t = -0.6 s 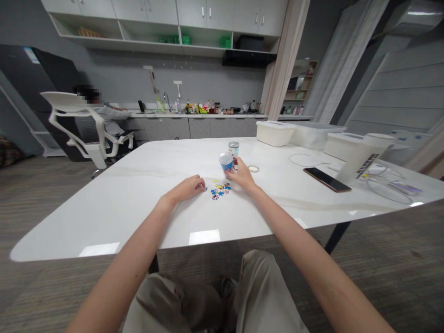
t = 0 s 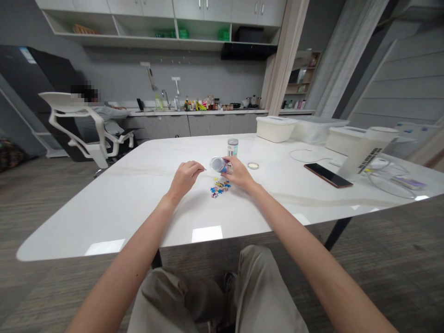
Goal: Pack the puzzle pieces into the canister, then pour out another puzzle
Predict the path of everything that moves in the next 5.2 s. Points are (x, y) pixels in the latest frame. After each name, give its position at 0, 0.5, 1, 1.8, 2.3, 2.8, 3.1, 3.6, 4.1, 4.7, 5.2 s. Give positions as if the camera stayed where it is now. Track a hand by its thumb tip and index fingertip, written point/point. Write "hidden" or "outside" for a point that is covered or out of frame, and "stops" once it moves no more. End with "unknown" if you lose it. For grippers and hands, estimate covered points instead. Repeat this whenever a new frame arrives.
blue cartoon puzzle canister: (221, 166) (216, 170) (227, 159) (229, 164) (228, 164) stops
left hand: (202, 169)/(204, 172) (206, 170)/(209, 167) (214, 188)/(214, 184) (208, 189)/(209, 190) (206, 190)/(209, 188) (205, 187)/(206, 188) (209, 181)/(207, 184) (209, 185)/(210, 182) (211, 185)/(210, 188) (212, 191)/(209, 191) (211, 193)/(210, 191)
right hand: (222, 174)/(221, 160) (219, 177)/(214, 163) (225, 166)/(228, 153) (227, 167)/(232, 156) (225, 168)/(231, 155) (232, 157)/(232, 158) (211, 179)/(211, 179) (229, 156)/(224, 157) (234, 154)/(229, 150) (217, 192)/(215, 190) (218, 190)/(218, 189)

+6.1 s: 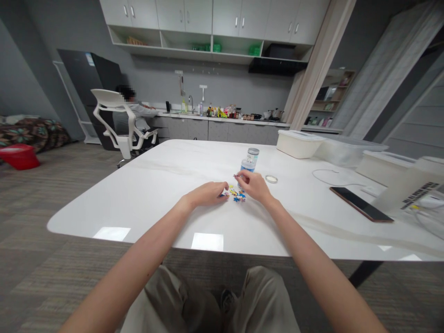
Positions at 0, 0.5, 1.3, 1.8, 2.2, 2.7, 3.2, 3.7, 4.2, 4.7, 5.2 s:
left hand: (227, 196)/(228, 191) (225, 197)/(226, 192) (222, 199)/(219, 196) (219, 193)/(222, 194) (223, 197)/(224, 194) (225, 198)/(226, 197) (226, 198)/(225, 196) (218, 197)/(219, 195) (229, 193)/(226, 187) (224, 198)/(224, 196) (224, 197)/(226, 197)
right hand: (237, 178)/(237, 179) (254, 164)/(250, 159) (231, 200)/(228, 198) (236, 201)/(232, 193) (237, 200)/(232, 195) (234, 200)/(231, 196) (234, 199)/(232, 195) (236, 200)/(234, 197) (229, 190)/(229, 192) (258, 162)/(255, 163) (246, 172)/(243, 174)

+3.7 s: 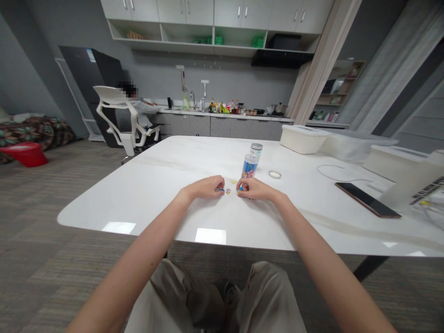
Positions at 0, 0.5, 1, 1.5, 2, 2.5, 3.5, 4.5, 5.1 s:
left hand: (221, 193)/(222, 191) (232, 189)/(229, 183) (227, 193)/(227, 191) (227, 192)/(229, 192) (226, 194)/(226, 192) (228, 194)/(225, 193) (220, 192)/(227, 191) (229, 192)/(229, 187) (228, 193)/(228, 193)
right hand: (239, 196)/(237, 193) (232, 186)/(232, 188) (261, 158)/(258, 159) (249, 168)/(246, 170) (240, 198)/(238, 195) (238, 196)/(237, 194) (239, 197)/(235, 196) (261, 155)/(257, 155) (239, 189)/(236, 185)

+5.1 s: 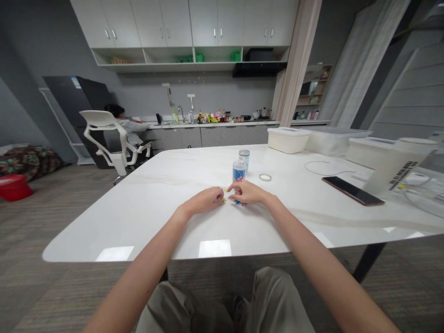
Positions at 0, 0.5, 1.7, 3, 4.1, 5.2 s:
blue cartoon puzzle canister: (239, 173) (239, 173) (239, 173) (238, 175) (229, 181) (239, 176)
left hand: (221, 202)/(222, 201) (219, 199)/(224, 196) (222, 200)/(221, 201) (226, 204)/(229, 203) (215, 183)/(222, 176) (221, 198)/(225, 194)
right hand: (231, 196)/(229, 193) (237, 202)/(233, 202) (229, 199)/(227, 199) (236, 178)/(243, 171) (229, 189)/(231, 175) (236, 179)/(240, 179)

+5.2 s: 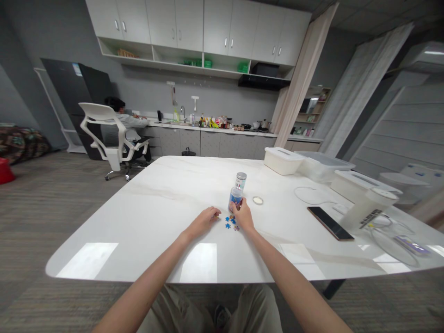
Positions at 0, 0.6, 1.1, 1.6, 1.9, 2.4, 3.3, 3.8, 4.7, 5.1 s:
blue and red puzzle piece: (227, 219) (227, 219) (227, 219) (227, 219) hidden hidden (218, 194) hidden hidden hidden
blue puzzle piece: (228, 226) (228, 226) (228, 226) (228, 226) (228, 226) (228, 226) (228, 226) (228, 226) (224, 221) (224, 210)
left hand: (217, 219)/(221, 215) (211, 212)/(208, 204) (223, 190)/(222, 185) (221, 202)/(223, 201) (228, 222)/(229, 219) (227, 221)/(226, 220) (216, 194)/(217, 195) (220, 202)/(223, 197) (224, 224)/(226, 222) (226, 213)/(222, 208)

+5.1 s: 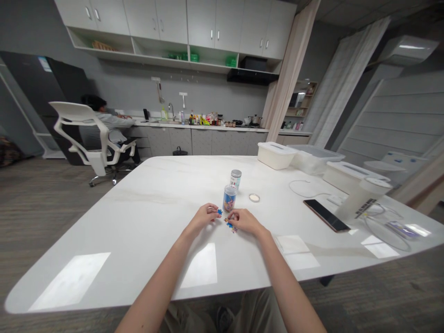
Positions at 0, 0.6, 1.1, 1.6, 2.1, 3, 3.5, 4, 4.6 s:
blue puzzle piece: (219, 212) (223, 213) (235, 187) hidden hidden hidden hidden hidden hidden
dark multicolored puzzle piece: (227, 220) (227, 222) (226, 223) (227, 224) (224, 224) (222, 214) (224, 214) (236, 186) hidden
left hand: (221, 215)/(217, 210) (225, 215)/(222, 212) (225, 223)/(223, 220) (224, 226)/(225, 224) (224, 225)/(224, 223) (224, 216)/(218, 211) (225, 215)/(218, 211) (225, 215)/(219, 212) (229, 232)/(232, 226)
right hand: (229, 221)/(228, 221) (224, 215)/(224, 218) (237, 191)/(233, 187) (235, 206)/(233, 211) (228, 225)/(225, 222) (225, 215)/(224, 213) (226, 214)/(225, 213) (238, 188)/(235, 184) (237, 205)/(239, 200)

